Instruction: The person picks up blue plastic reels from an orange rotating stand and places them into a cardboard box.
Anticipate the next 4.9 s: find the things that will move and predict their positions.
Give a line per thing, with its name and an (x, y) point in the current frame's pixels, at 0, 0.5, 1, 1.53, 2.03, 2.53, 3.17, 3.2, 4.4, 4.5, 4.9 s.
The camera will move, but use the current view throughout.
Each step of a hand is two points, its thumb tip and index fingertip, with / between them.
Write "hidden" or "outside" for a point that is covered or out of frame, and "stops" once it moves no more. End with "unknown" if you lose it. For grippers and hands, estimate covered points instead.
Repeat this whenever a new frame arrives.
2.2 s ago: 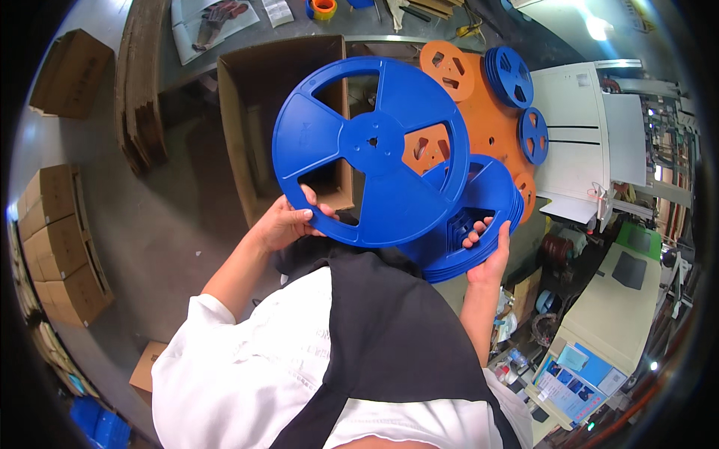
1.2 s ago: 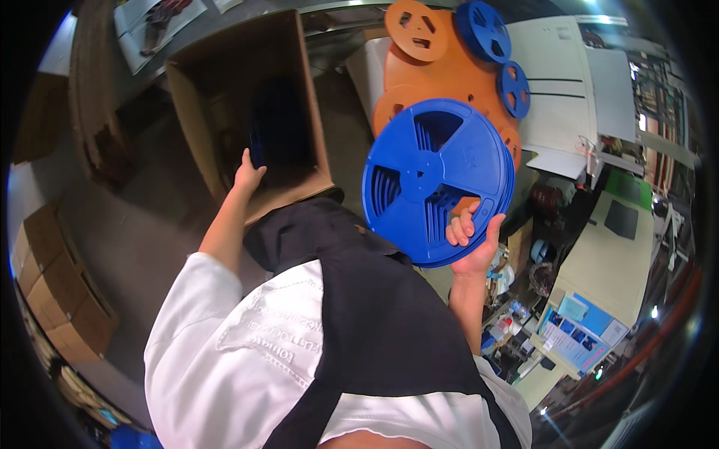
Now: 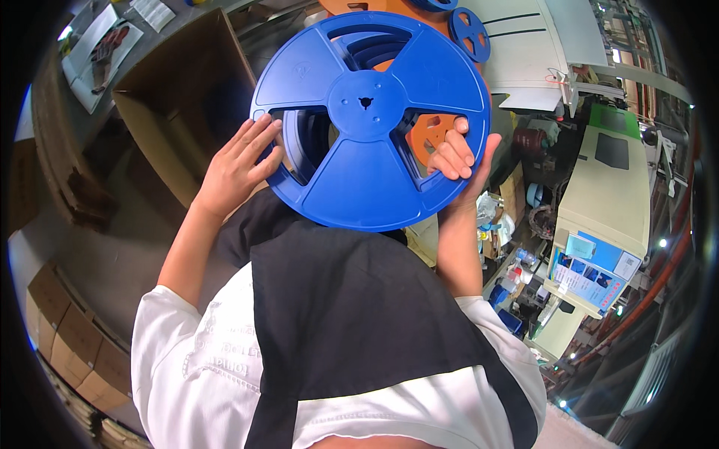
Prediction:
stack of blue plastic reels: (368, 118) (415, 138) (399, 146) (388, 141) (375, 133) (379, 108) (358, 100) (358, 102) (368, 137) (373, 134) (373, 116)
blue plastic reel: (366, 109) (300, 89) (302, 92) (283, 93) (186, 155) hidden hidden hidden hidden hidden hidden
blue plastic reel: hidden hidden hidden hidden (361, 131) (370, 107) (359, 98) (360, 99) (363, 134) (369, 130) (367, 106)
left hand: (268, 160)/(282, 148) (250, 183)/(247, 166) (249, 184)/(248, 166) (245, 178)/(242, 163) (200, 186)/(193, 179) (225, 158)/(204, 131) (257, 153)/(269, 139) (257, 152)/(266, 139) (279, 117)/(263, 89) (272, 130)/(260, 96) (279, 169)/(305, 153)
right hand: (502, 138)/(467, 128) (465, 131)/(431, 127) (442, 129)/(422, 132) (439, 128)/(420, 131) (428, 126)/(410, 129) (480, 139)/(457, 123) (481, 128)/(456, 111) (481, 126)/(455, 110) (492, 157)/(460, 152) (495, 157)/(463, 148) (502, 104)/(455, 90)

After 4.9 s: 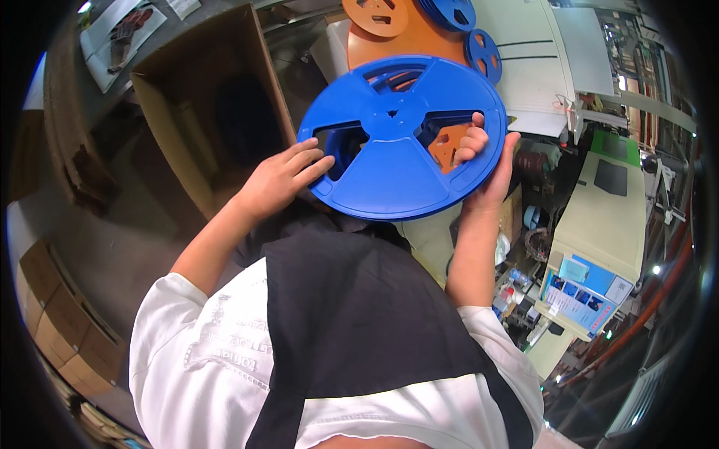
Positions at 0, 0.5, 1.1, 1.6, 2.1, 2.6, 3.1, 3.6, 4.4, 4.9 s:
stack of blue plastic reels: (399, 131) (430, 154) (409, 139) (399, 143) (388, 133) (382, 110) (340, 126) (373, 126) (434, 158) (401, 143)
blue plastic reel: (394, 121) (313, 100) (297, 108) (262, 111) (209, 143) hidden hidden hidden hidden hidden
blue plastic reel: hidden hidden hidden (391, 139) (375, 130) (383, 111) (340, 126) (370, 122) (324, 98) (318, 99)
left hand: (302, 173)/(330, 159) (249, 176)/(255, 154) (251, 177)/(253, 158) (220, 182)/(222, 163) (223, 161)/(215, 156) (239, 143)/(222, 110) (353, 138)/(335, 79) (294, 188)/(302, 141) (263, 167)/(267, 156) (260, 170)/(264, 156)
right hand: (518, 132)/(478, 115) (478, 139)/(457, 134) (461, 143)/(441, 134) (472, 146)/(442, 136) (471, 146)/(436, 138) (496, 159)/(473, 150) (467, 149)/(437, 152) (486, 150)/(461, 145) (472, 140)/(444, 137) (467, 143)/(438, 138)

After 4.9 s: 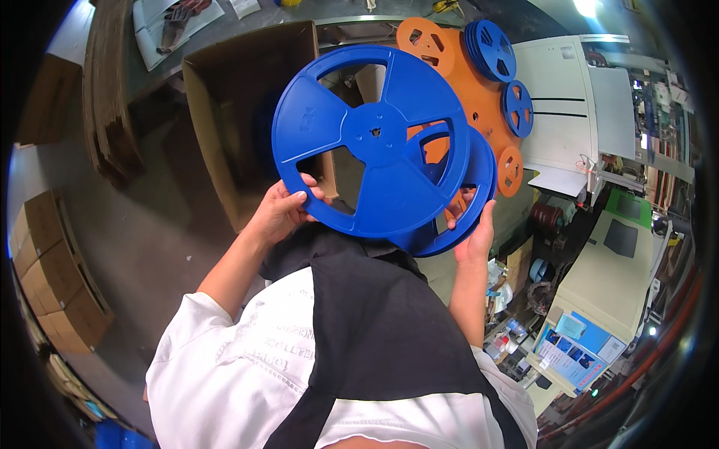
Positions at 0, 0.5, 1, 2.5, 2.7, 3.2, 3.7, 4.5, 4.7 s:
stack of blue plastic reels: (438, 191) (437, 182) (422, 168) (419, 145) (415, 133) (331, 126) (325, 118) hidden hidden
blue plastic reel: (373, 137) (344, 129) (237, 149) hidden hidden hidden hidden hidden hidden
left hand: (306, 193)/(311, 180) (285, 191)/(289, 178) (240, 175)/(232, 166) (308, 152)/(300, 121) (350, 164)/(334, 122) (299, 144)/(351, 146) (293, 129)/(341, 123) (251, 163)/(255, 174) (258, 179)/(260, 187)
right hand: (497, 200)/(472, 192) (502, 201)/(478, 192) (500, 200)/(472, 188) (513, 195)/(487, 188) (509, 185)/(473, 170) (484, 181)/(470, 158) (464, 177)/(444, 162) (424, 171)/(406, 164) (423, 164)/(408, 162)

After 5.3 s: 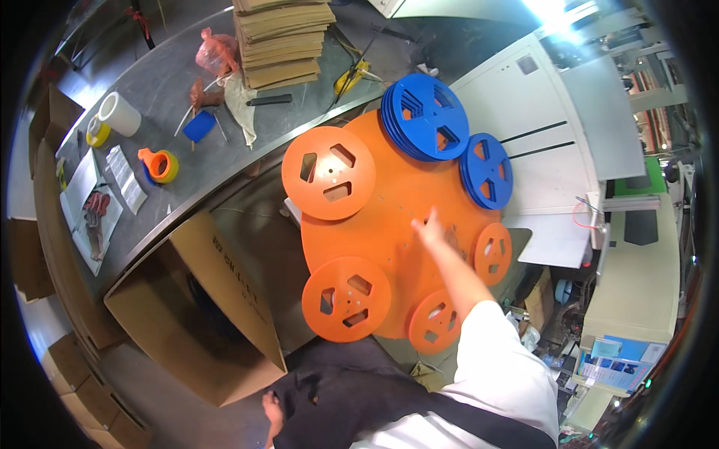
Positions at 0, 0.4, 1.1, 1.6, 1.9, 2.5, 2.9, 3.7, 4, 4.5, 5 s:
stack of blue plastic reels: (425, 118) (425, 116) (432, 161) (261, 404) (230, 434) (257, 427) (263, 435) (263, 433) (262, 433) (257, 438) outside
blue plastic reel: hidden hidden hidden (264, 387) (230, 422) (258, 413) (264, 417) (266, 417) (264, 417) (256, 421) (225, 433)
left hand: (272, 396)/(271, 393) (290, 409)/(287, 405) (277, 392)/(275, 389) (203, 385)/(194, 373) (197, 420)/(157, 408) (280, 441)/(245, 421) (210, 408)/(182, 394) (250, 438)/(247, 432) (254, 431)/(252, 430) (246, 421)/(248, 419) (251, 428)/(205, 403)
right hand: (410, 220)/(431, 204) (424, 167)/(438, 128) (452, 172)/(456, 155) (389, 413)/(366, 405) (325, 447)/(305, 440) (366, 440)/(329, 431) (374, 442)/(360, 446) (378, 444)/(349, 442) (376, 442)/(355, 445) (361, 447)/(346, 448) outside

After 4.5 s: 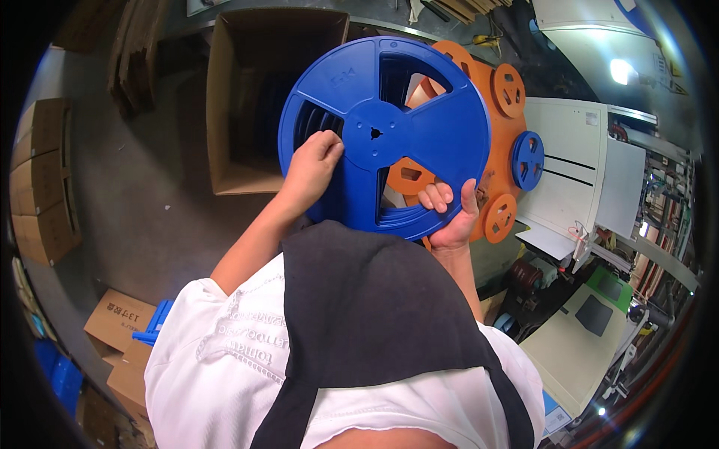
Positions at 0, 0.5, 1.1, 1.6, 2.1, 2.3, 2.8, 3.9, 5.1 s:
stack of blue plastic reels: (383, 139) (374, 121) (392, 147) (397, 152) (396, 156) (398, 155) (401, 132) (371, 150) (406, 135)
blue plastic reel: (377, 135) (355, 116) (248, 121) (250, 121) (232, 128) (248, 124) hidden hidden hidden
blue plastic reel: hidden hidden (388, 139) (393, 143) (393, 147) (394, 147) (401, 131) (369, 148) (244, 119)
left hand: (341, 145)/(338, 148) (345, 152)/(320, 102) (221, 145)/(272, 137) (229, 138)/(270, 128) (237, 133)/(240, 127) (243, 132)/(240, 130) (240, 143)/(236, 138) (386, 172)/(390, 123) (230, 147)/(275, 130)
right hand: (482, 180)/(452, 193) (451, 180)/(417, 147) (485, 163)/(459, 179) (487, 170)/(462, 162) (488, 176)/(461, 168) (488, 176)/(460, 173) (510, 181)/(483, 193) (487, 175)/(464, 207) (480, 147)/(449, 152)

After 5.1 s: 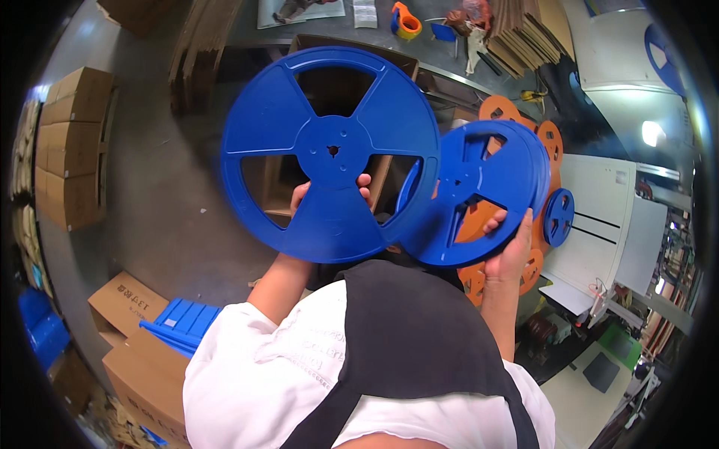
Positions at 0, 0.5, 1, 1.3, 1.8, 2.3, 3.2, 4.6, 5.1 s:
stack of blue plastic reels: (472, 192) (466, 193) (462, 201) (462, 203) (465, 183) (456, 172) (427, 199) (459, 199) (462, 207)
blue plastic reel: (331, 153) (339, 155) (326, 155) (292, 152) hidden hidden hidden hidden hidden
blue plastic reel: (461, 185) (457, 187) (456, 193) (453, 196) (462, 181) (457, 172) (422, 199) (335, 155) (297, 160)
left hand: (314, 178)/(360, 169) (317, 173)/(363, 168) (311, 169)/(350, 165) (295, 166)/(293, 156) (307, 165)/(299, 157) (302, 149)/(291, 132) (381, 184)/(382, 146) (304, 173)/(366, 167) (291, 167)/(315, 161)
right hand: (533, 211)/(507, 213) (531, 214)/(512, 218) (528, 217)/(512, 217) (524, 220)/(506, 223) (543, 233)/(528, 243) (543, 223)/(531, 240) (519, 231)/(499, 248) (528, 219)/(505, 211) (514, 231)/(507, 225)

